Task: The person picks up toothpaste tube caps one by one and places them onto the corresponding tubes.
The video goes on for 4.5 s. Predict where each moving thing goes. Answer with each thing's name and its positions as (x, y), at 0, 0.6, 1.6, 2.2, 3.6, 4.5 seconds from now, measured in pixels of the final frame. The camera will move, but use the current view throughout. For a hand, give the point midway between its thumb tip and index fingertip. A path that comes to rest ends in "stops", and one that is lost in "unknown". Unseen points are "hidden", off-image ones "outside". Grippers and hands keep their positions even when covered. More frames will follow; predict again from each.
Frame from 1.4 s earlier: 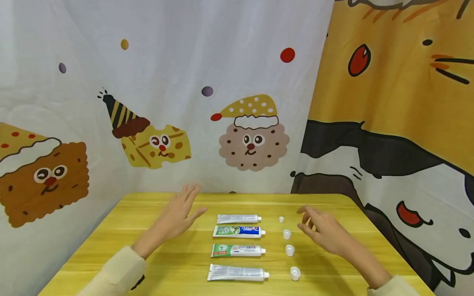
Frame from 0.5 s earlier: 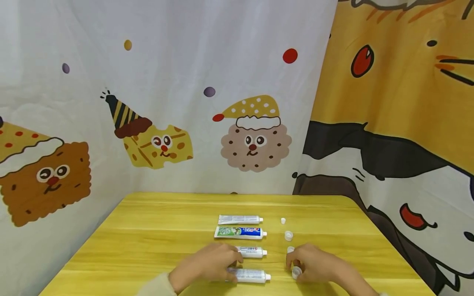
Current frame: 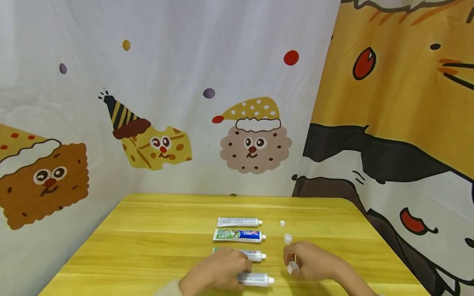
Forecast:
silver-white toothpaste tube: (244, 279) (249, 251) (248, 244) (247, 243) (250, 240) (251, 243)
white toothpaste cap: (293, 267) (285, 235) (286, 217) (283, 218) (278, 226) (278, 234)
left hand: (243, 283) (250, 256) (248, 250) (249, 249) (250, 245) (254, 248)
right hand: (290, 271) (282, 241) (282, 220) (281, 221) (279, 232) (279, 238)

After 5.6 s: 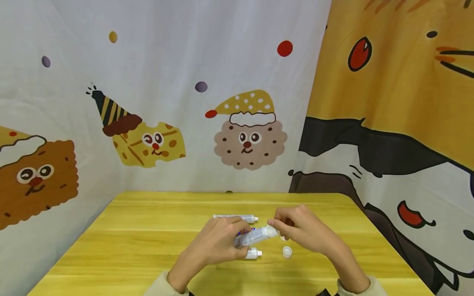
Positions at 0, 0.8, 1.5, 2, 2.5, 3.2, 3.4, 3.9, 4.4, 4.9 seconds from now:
right hand: (275, 230) (271, 232) (274, 234) (271, 234) (271, 234) (271, 231) (268, 232) (271, 235) (271, 233) (270, 238)

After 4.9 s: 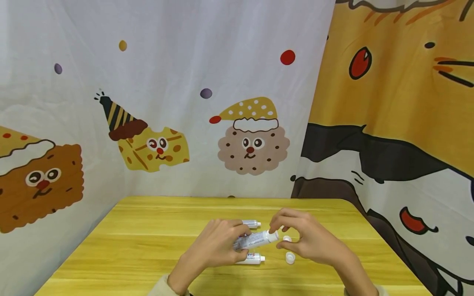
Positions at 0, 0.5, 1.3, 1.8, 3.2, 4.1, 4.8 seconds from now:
silver-white toothpaste tube: (247, 241) (247, 241) (247, 241) (248, 241) (241, 277) (239, 281) (239, 281)
white toothpaste cap: (273, 236) (271, 234) (272, 235) (272, 234) (267, 277) (268, 280) (269, 281)
left hand: (249, 246) (248, 245) (250, 245) (250, 245) (242, 284) (250, 276) (249, 259)
right hand: (274, 242) (273, 235) (273, 237) (272, 239) (270, 281) (274, 270) (291, 257)

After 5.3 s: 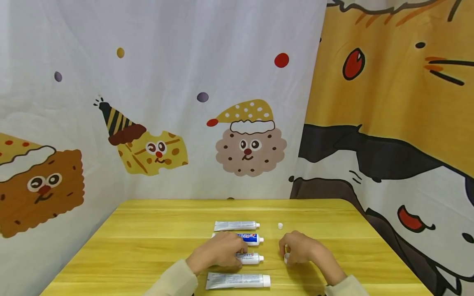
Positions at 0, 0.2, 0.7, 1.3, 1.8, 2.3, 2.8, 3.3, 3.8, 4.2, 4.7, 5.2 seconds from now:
green and white toothpaste tube: (241, 259) (242, 258) (243, 248) (248, 245) (249, 244) (249, 242) (250, 240) (248, 240) (247, 238) stops
white toothpaste cap: (287, 257) (287, 258) (288, 243) (283, 227) (282, 220) (273, 224) (274, 224) (270, 227) stops
left hand: (244, 263) (244, 263) (248, 254) (256, 248) (258, 249) (258, 247) (259, 244) stops
right hand: (288, 262) (288, 262) (288, 250) (282, 232) (279, 222) (275, 226) (275, 227) (273, 231) (272, 228) (273, 229) (276, 219) (274, 229)

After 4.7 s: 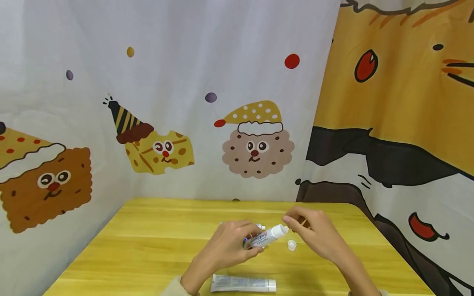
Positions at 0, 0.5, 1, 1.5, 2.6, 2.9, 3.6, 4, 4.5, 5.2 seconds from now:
right hand: (284, 223) (283, 234) (281, 233) (281, 234) (282, 235) (282, 236) (281, 234) (283, 230) (281, 235) (279, 235)

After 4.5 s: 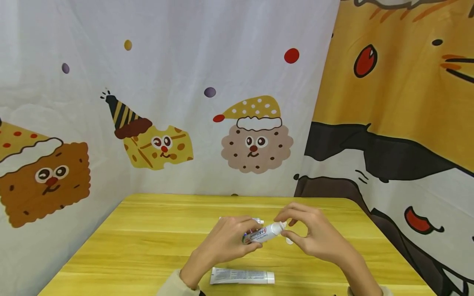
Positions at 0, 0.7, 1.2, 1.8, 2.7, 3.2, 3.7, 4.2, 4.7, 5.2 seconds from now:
right hand: (280, 230) (278, 229) (280, 229) (279, 226) (280, 231) (281, 233) (281, 235) (281, 231) (279, 231) (272, 236)

